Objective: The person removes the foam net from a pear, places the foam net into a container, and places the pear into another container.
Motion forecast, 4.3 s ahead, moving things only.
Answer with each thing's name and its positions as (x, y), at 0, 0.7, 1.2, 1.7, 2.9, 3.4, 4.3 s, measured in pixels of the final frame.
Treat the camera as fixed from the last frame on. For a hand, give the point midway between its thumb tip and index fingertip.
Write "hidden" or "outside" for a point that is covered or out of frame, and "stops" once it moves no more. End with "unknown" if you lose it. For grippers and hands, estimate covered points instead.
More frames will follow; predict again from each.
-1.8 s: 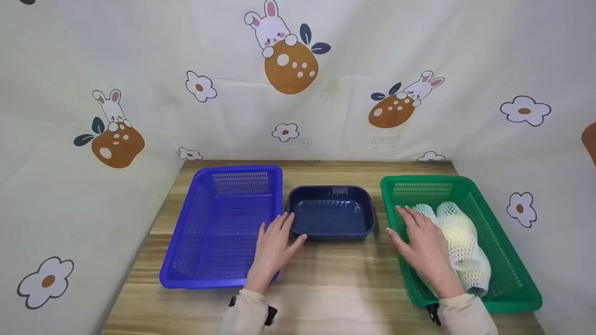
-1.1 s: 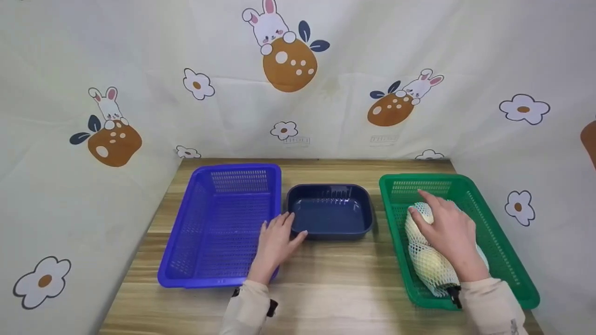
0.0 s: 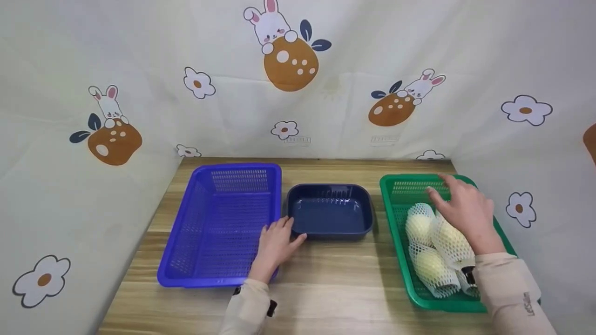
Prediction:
right hand: (430, 185) (434, 185) (431, 194) (433, 202) (435, 227) (435, 233) (435, 233)

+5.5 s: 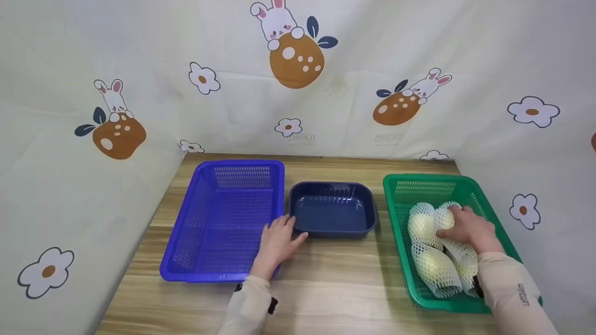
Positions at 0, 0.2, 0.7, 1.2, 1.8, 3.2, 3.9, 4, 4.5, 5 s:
yellow pear: (453, 230) (453, 227) (449, 222) (444, 218) (433, 213) (408, 214) (397, 215) (395, 216) (389, 218) (381, 221)
white foam net: (455, 234) (455, 231) (451, 227) (446, 223) (436, 218) (410, 220) (399, 222) (397, 222) (391, 224) (384, 227)
right hand: (439, 224) (439, 222) (435, 217) (430, 213) (422, 208) (395, 210) (385, 212) (384, 213) (377, 215) (369, 218)

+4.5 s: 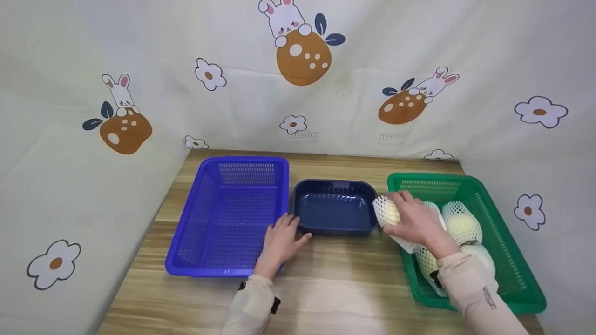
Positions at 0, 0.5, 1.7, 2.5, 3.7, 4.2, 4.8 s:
yellow pear: (394, 216) (386, 219) (367, 228) (356, 236) (350, 246) (348, 248) (347, 251)
white foam net: (396, 222) (389, 225) (370, 234) (359, 241) (353, 249) (351, 251) (350, 253)
right hand: (382, 213) (373, 216) (354, 228) (344, 236) (339, 247) (337, 250) (336, 253)

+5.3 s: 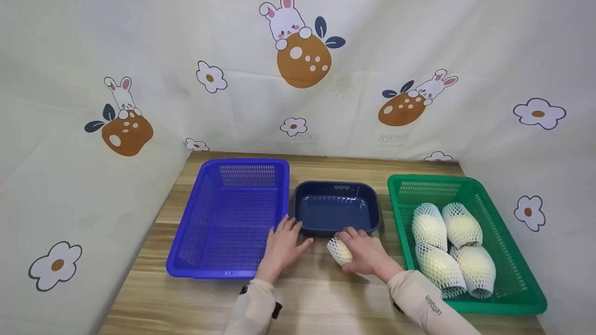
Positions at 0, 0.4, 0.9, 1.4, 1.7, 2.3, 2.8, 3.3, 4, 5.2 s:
yellow pear: (347, 252) (347, 254) (346, 254) (343, 256) (343, 258) (342, 260) (342, 261) (342, 261) (344, 262) (345, 266)
left hand: (303, 233) (304, 233) (305, 233) (305, 233) (305, 233) (306, 232) (306, 231) (314, 234) (328, 252) (335, 260)
right hand: (336, 255) (335, 255) (335, 256) (333, 258) (332, 260) (332, 262) (331, 263) (333, 260) (341, 263) (341, 270)

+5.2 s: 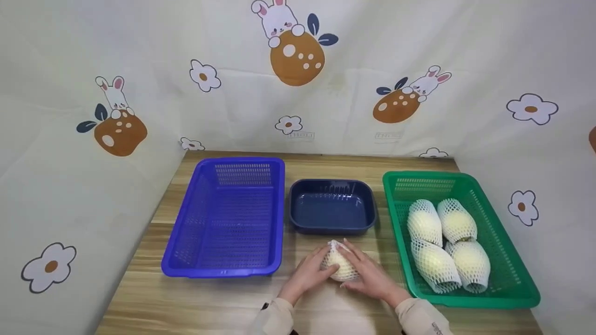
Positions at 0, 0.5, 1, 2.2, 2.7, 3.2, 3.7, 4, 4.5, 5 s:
yellow pear: (341, 263) (338, 265) (334, 265) (336, 265) (336, 266) (335, 267) (333, 267) (332, 265) (326, 263) (324, 262)
right hand: (336, 267) (340, 270) (336, 269) (343, 269) (343, 270) (344, 270) (346, 267) (350, 266) (352, 264) (357, 257)

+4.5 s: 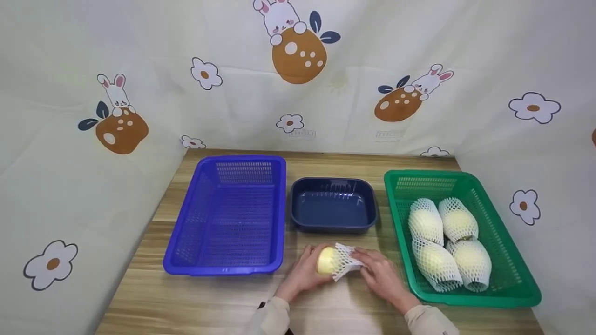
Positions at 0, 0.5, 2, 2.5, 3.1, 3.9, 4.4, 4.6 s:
yellow pear: (327, 262) (326, 260) (315, 228) (312, 224) (302, 215) (294, 195) (284, 181) (282, 178)
white foam net: (347, 261) (352, 254) (361, 216) (361, 212) (361, 203) (359, 187) (360, 177) (360, 175)
left hand: (328, 263) (328, 261) (317, 230) (311, 225) (303, 216) (295, 196) (283, 182) (282, 179)
right hand: (353, 262) (358, 256) (371, 225) (370, 221) (370, 213) (369, 197) (368, 187) (367, 184)

